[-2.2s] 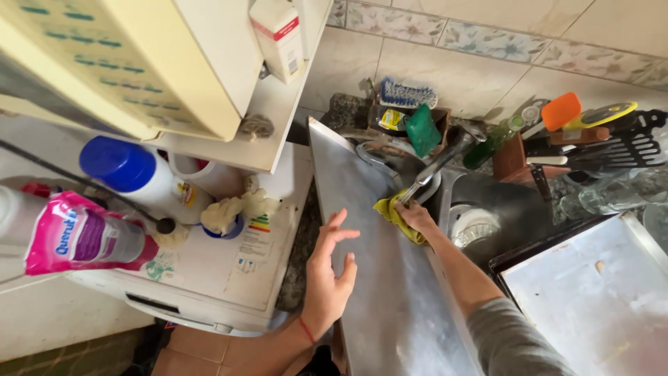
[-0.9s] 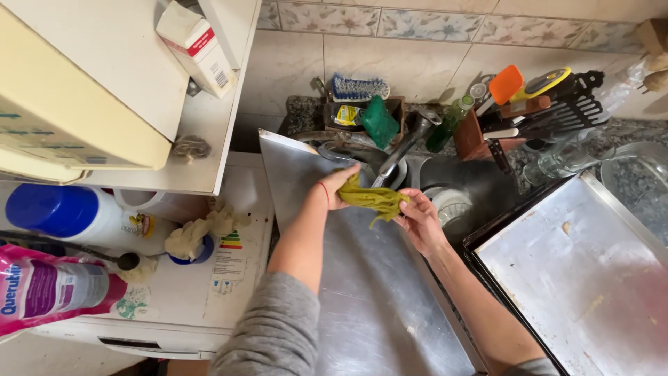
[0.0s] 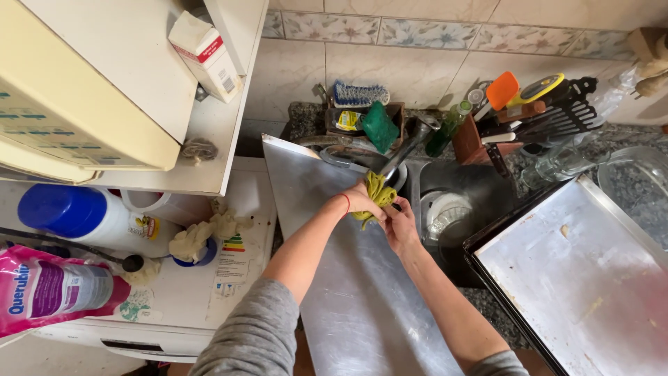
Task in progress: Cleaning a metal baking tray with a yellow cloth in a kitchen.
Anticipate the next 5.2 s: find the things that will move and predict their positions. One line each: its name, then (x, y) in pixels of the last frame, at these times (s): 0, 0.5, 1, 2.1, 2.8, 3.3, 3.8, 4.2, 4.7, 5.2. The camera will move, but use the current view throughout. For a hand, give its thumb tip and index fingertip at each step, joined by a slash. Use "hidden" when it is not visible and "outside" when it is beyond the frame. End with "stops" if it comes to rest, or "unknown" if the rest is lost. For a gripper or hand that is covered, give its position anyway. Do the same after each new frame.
yellow cloth: (376, 196) (357, 227) hidden (348, 223) (363, 207) (373, 196) (376, 172) (374, 183) (375, 174) (416, 171)
chrome faucet lever: (428, 121) (428, 121) (428, 121) (428, 121) (428, 121) (428, 121) (427, 121) (424, 134) stops
left hand: (382, 217)/(379, 201) (372, 229)/(371, 232) (359, 216)/(357, 214) (374, 239)/(363, 229) (359, 193)/(358, 188) (362, 198)/(360, 194) (381, 197)/(367, 172) (387, 167)/(374, 172) (363, 162)/(361, 160) (340, 152)/(343, 156)
right hand: (386, 203)/(388, 196) (371, 231)/(366, 198) (370, 207)/(371, 195) (367, 214)/(367, 203) (371, 198)/(371, 187) (369, 212)/(370, 205) (425, 158)/(430, 120) (396, 158)/(386, 161) (409, 206)/(401, 185) (457, 162)/(448, 168)

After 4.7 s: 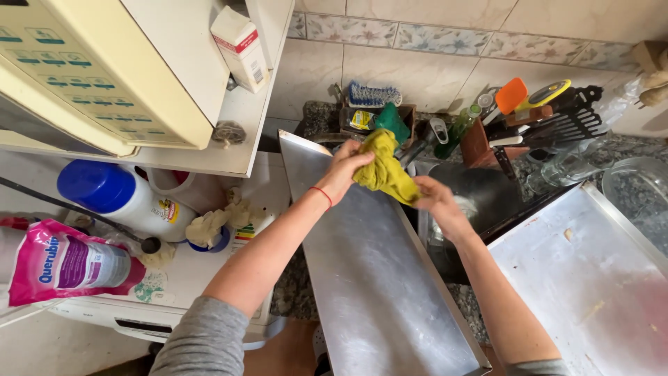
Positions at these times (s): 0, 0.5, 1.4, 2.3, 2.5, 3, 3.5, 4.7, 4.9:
yellow cloth: (385, 167) (425, 164) (462, 165) (481, 172) (482, 169) (493, 168) (454, 173) (391, 171) (419, 165)
left hand: (375, 155)/(372, 154) (354, 145)/(355, 150) (353, 127)/(363, 136) (384, 164)/(374, 181) (352, 131)/(372, 144) (396, 196)/(399, 129) (350, 165)/(358, 162) (407, 137)/(434, 131) (423, 135)/(439, 120)
right hand: (418, 199)/(410, 179) (466, 156)/(457, 162) (545, 118)/(540, 124) (610, 112)/(593, 126) (605, 109)/(592, 118) (614, 108)/(605, 120) (550, 157)/(558, 133) (465, 114)/(419, 98) (495, 94)/(465, 64)

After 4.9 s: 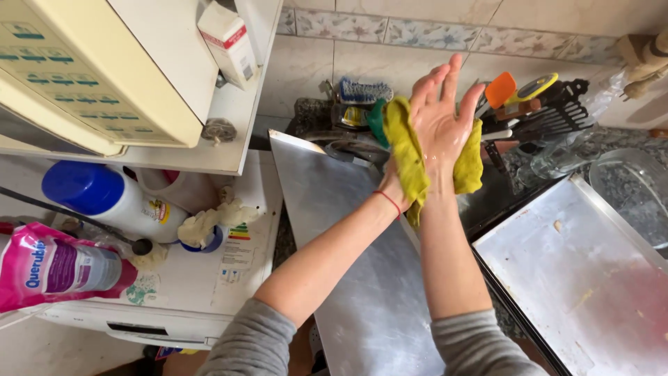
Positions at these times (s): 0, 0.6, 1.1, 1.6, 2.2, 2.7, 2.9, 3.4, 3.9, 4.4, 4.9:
yellow cloth: (412, 157) (376, 123) (421, 123) (484, 149) (386, 237) (326, 280) (302, 268) (262, 185) (351, 197) (366, 195) (355, 193)
silver metal baking tray: (363, 268) (363, 268) (363, 268) (363, 268) (363, 268) (354, 291) (343, 305) (309, 318) (303, 299) (299, 293) (298, 302)
left hand: (416, 126)/(431, 112) (394, 133)/(398, 118) (403, 99)/(419, 98) (442, 100)/(489, 80) (315, 226)/(278, 201) (308, 309)/(284, 257) (291, 321)/(270, 268) (254, 340)/(240, 282) (248, 337)/(236, 283) (240, 342)/(232, 285) (245, 343)/(234, 285)
right hand: (485, 84)/(456, 55) (412, 130)/(411, 96) (427, 141)/(421, 123) (454, 143)/(431, 118) (389, 256)/(384, 223) (329, 291)/(316, 255) (303, 269)/(291, 239) (264, 183)/(261, 161) (355, 193)/(356, 183) (375, 192)/(374, 190) (353, 199)/(352, 187)

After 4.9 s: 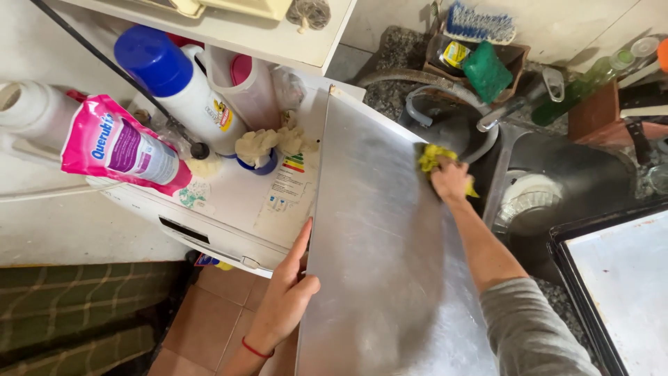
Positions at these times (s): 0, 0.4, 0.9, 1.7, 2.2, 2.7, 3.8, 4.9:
yellow cloth: (437, 163) (352, 118) (361, 153) (371, 139) (349, 281) outside (461, 161) (381, 231)
silver metal baking tray: (391, 256) (394, 269) (396, 280) (403, 280) (410, 268) (414, 276) (400, 252) (411, 257)
left hand: (312, 283)/(309, 221) (316, 282)/(314, 220) (319, 282)/(319, 226) (326, 284)/(325, 231) (326, 235)/(347, 230) (337, 273)/(340, 220) (319, 281)/(318, 224) (331, 267)/(329, 216)
right hand: (434, 168)/(434, 156) (367, 135)/(353, 118) (384, 168)/(364, 148) (379, 148)/(366, 128) (345, 315)/(341, 272) outside (455, 171)/(450, 164) (385, 274)/(373, 244)

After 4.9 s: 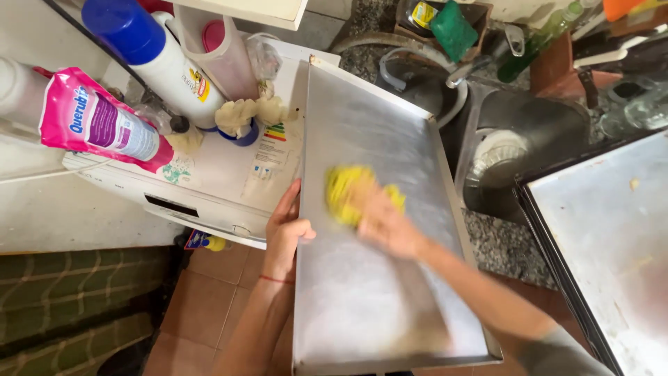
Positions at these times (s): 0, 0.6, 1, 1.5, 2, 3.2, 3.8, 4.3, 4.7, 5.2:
yellow cloth: (352, 193) (432, 157) (462, 168) (569, 189) outside outside (275, 314) (252, 295) (213, 287) outside
silver metal baking tray: (381, 214) (381, 214) (374, 240) (411, 232) (488, 237) outside outside outside outside outside
left hand: (306, 230)/(301, 183) (307, 237)/(301, 183) (275, 263)/(276, 208) (279, 282)/(283, 257) (262, 272)/(245, 248) outside outside outside outside outside
right hand: (359, 233)/(346, 206) (421, 169)/(435, 152) (451, 169)/(462, 162) (544, 185)/(552, 183) outside outside (269, 315)/(253, 291) (233, 300)/(225, 273) (210, 294)/(197, 266) outside/(231, 364)

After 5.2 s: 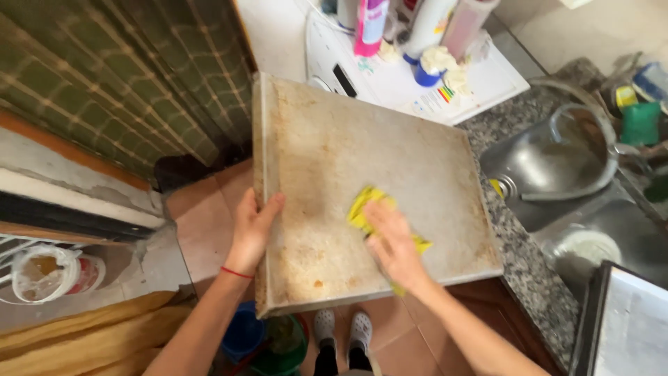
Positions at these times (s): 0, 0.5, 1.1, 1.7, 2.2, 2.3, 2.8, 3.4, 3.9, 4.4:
yellow cloth: (374, 215) (257, 95) (456, 148) (375, 139) (343, 248) (396, 226) (324, 226) (472, 238) (436, 254) (444, 269)
silver metal baking tray: (371, 193) (367, 188) (364, 194) (380, 197) (374, 189) (371, 193) (380, 197) (362, 209) (366, 212) (371, 216)
left hand: (280, 195)/(279, 195) (279, 192)/(277, 186) (277, 197)/(275, 190) (296, 196)/(291, 191) (286, 195)/(288, 193) (286, 198)/(287, 193) (294, 201)/(293, 196) (277, 216)/(276, 206) (284, 217)/(283, 208) (289, 221)/(287, 209)
right hand: (376, 232)/(376, 203) (258, 105)/(254, 77) (446, 143)/(454, 134) (378, 154)/(369, 135) (351, 272)/(338, 241) (400, 236)/(393, 216) (324, 254)/(314, 220) (468, 243)/(480, 223) (444, 262)/(448, 241) (458, 284)/(449, 263)

